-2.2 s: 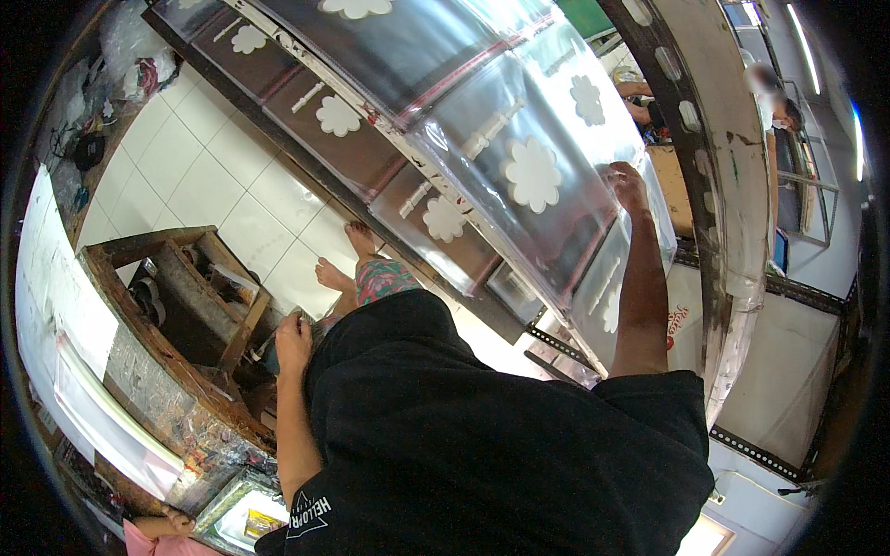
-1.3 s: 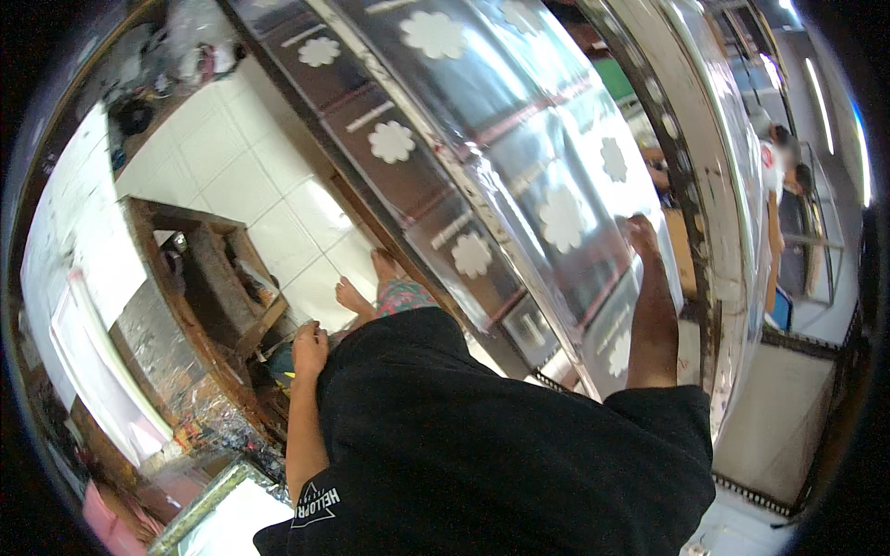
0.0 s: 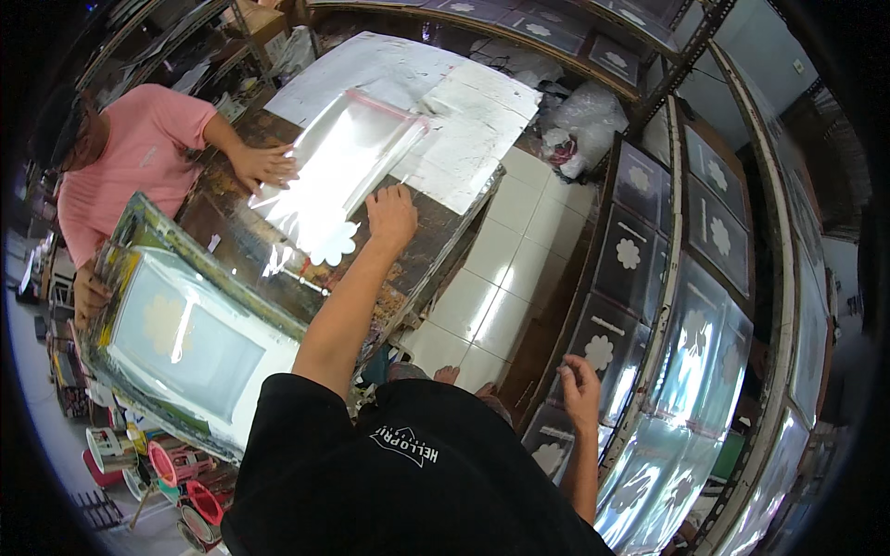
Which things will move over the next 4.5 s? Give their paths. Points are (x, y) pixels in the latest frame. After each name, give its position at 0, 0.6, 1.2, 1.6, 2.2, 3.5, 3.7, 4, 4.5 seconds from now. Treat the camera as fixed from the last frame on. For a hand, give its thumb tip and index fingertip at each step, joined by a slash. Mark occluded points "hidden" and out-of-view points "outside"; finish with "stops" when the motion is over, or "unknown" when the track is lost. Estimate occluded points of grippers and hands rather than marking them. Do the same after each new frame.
clear plastic bag with white flower print: (325, 231) (416, 267) (591, 357) (689, 472) (663, 486) (661, 479) (648, 483) (665, 440) (665, 440)
left hand: (409, 207)/(401, 186) (493, 309)/(512, 296) (539, 393)/(562, 383) (520, 358)/(531, 349) (470, 369)/(473, 362) (449, 367)/(452, 360) (448, 367)/(450, 360) (446, 367)/(447, 360) (489, 348)/(487, 339)
right hand: (566, 371)/(566, 362) (547, 297)/(534, 280) (656, 414)/(669, 394) (612, 540)/(630, 537) outside (621, 545)/(629, 542) (627, 538)/(634, 533) (621, 537)/(626, 535) (668, 512)/(675, 509)

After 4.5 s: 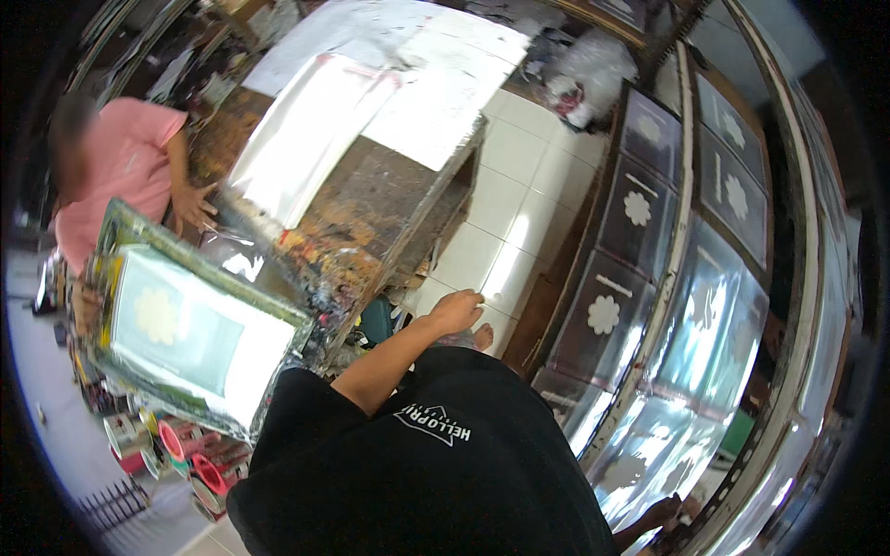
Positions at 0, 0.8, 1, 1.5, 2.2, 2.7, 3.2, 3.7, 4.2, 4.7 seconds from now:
clear plastic bag with white flower print: hidden (292, 206) (296, 212) (401, 197) (658, 209) (704, 309) (689, 324) (690, 321) (703, 309) (707, 298)
left hand: (481, 310)/(481, 301) (383, 170)/(360, 135) (372, 159)/(363, 138) (483, 204)/(500, 182) (538, 224)/(554, 199) (437, 181)/(432, 153) (436, 183)/(429, 152) (433, 184)/(428, 151) (438, 181)/(431, 150) (443, 182)/(438, 152)
right hand: (673, 489)/(681, 486) (609, 246)/(605, 236) (592, 237)/(587, 226) (509, 173)/(493, 165) (717, 266)/(727, 244) (725, 426)/(738, 423) (712, 437)/(720, 445) (716, 434)/(725, 441) (711, 413)/(716, 408) (723, 397)/(726, 394)

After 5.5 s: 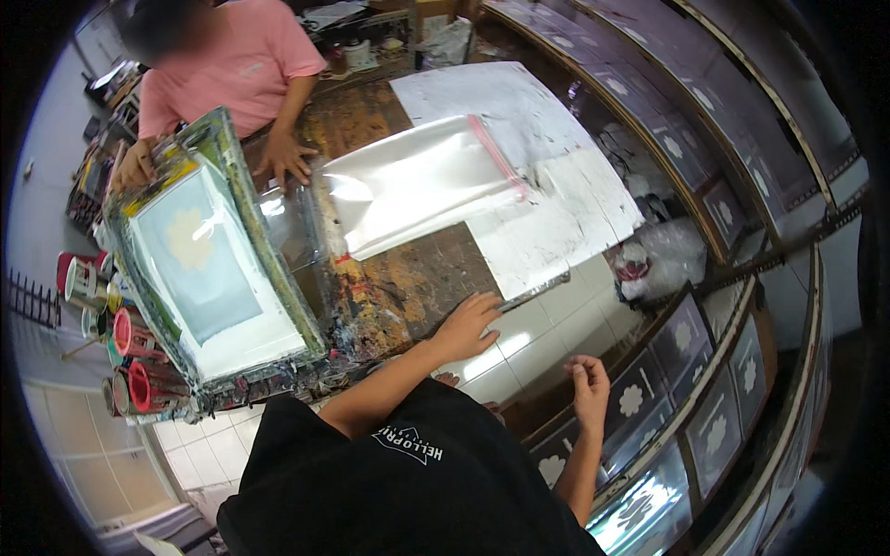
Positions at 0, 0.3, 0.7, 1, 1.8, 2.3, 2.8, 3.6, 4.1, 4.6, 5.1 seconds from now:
clear plastic bag with white flower print: hidden hidden (313, 215) (368, 226) (566, 348) (664, 425) (627, 507) (623, 510) (630, 508) stops
left hand: (496, 334)/(500, 316) (485, 348)/(491, 327) (474, 297)/(469, 256) (430, 249)/(432, 212) (543, 386)/(569, 365) (541, 364)/(562, 338) (506, 325)/(521, 306) (500, 329)/(512, 314) (501, 329)/(511, 313) (502, 331)/(514, 316) (493, 307)/(500, 289)
right hand: (579, 366)/(575, 361) (546, 368)/(542, 363) (538, 373)/(535, 366) (536, 379)/(533, 372) (595, 352)/(588, 335) (665, 489)/(684, 479) outside outside (570, 544)/(575, 545) (615, 518)/(622, 517) (574, 383)/(572, 381)

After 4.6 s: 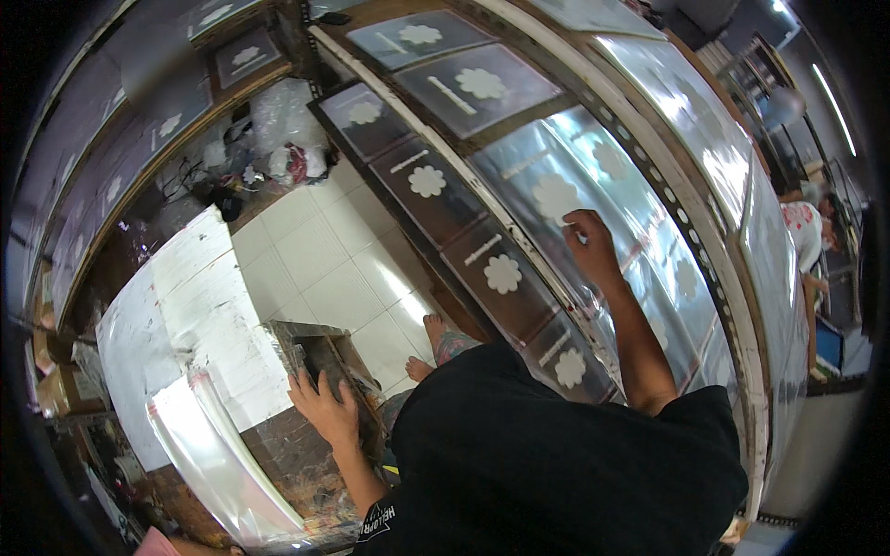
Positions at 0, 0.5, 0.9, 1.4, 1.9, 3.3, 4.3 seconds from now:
clear plastic bag with white flower print: hidden hidden hidden hidden (244, 530) (301, 253) (488, 110)
left hand: (338, 385)/(321, 374) (315, 399)/(295, 393) (329, 418)/(299, 425) (321, 408)/(297, 419) (280, 439)/(247, 465) (343, 285)/(316, 256) (260, 314)/(243, 312)
right hand: (565, 232)/(565, 221) (393, 289)/(392, 286) (399, 279)/(402, 281) (389, 249)/(391, 250) (392, 252)/(393, 253) (346, 200)/(327, 200) (544, 75)/(543, 79)

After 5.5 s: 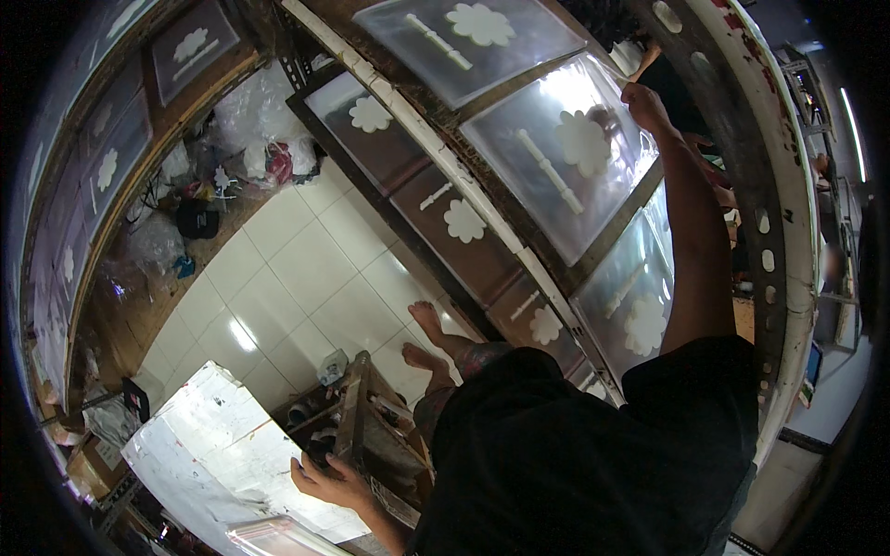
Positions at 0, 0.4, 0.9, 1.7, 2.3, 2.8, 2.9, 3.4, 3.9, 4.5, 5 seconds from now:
clear plastic bag with white flower print: hidden hidden hidden outside outside (304, 535) (291, 519) (276, 296) (469, 56) (501, 74) (501, 71)
left hand: (324, 457)/(300, 455) (324, 457)/(301, 455) (327, 451)/(304, 447) (329, 454)/(311, 457) (346, 536)/(327, 546) (341, 484)/(312, 483) (347, 465)/(313, 461) (316, 428)/(269, 422) (273, 401)/(237, 405) unknown
right hand: (634, 99)/(627, 94) (626, 106)/(619, 97) (614, 100)/(609, 91) (277, 254)/(268, 252) (310, 401)/(303, 397) (316, 496)/(301, 486) (305, 466)/(291, 461) (356, 127)/(322, 110) (532, 12)/(527, 8) (567, 19)/(563, 16) (572, 13)/(567, 6)

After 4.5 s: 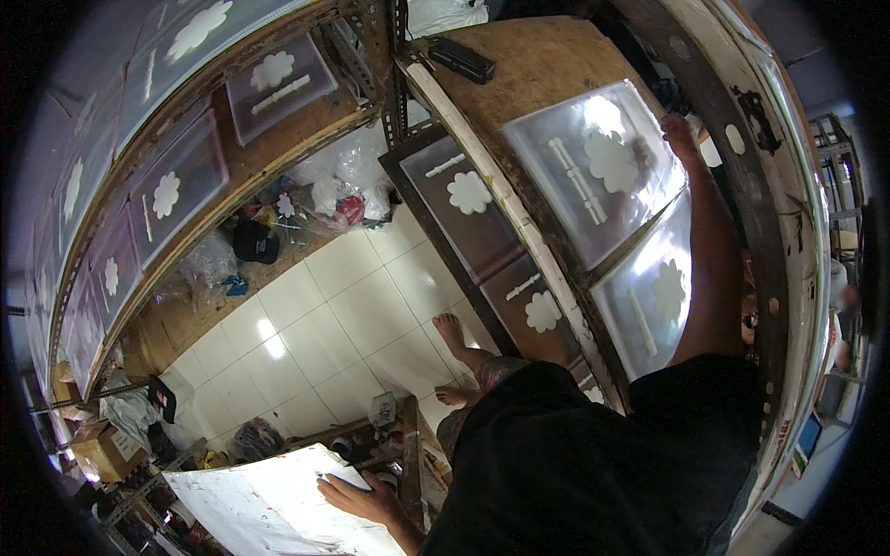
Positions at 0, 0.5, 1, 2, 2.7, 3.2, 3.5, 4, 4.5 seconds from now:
clear plastic bag with white flower print: hidden hidden hidden hidden hidden outside outside outside (402, 528)
right hand: (666, 125)/(662, 121) (675, 126)/(671, 116) (560, 156)/(549, 142) (454, 371)/(447, 367) (459, 369)/(455, 365) (443, 374)/(438, 370) (458, 373)/(452, 366) (415, 491)/(393, 476) (436, 419)/(414, 416)

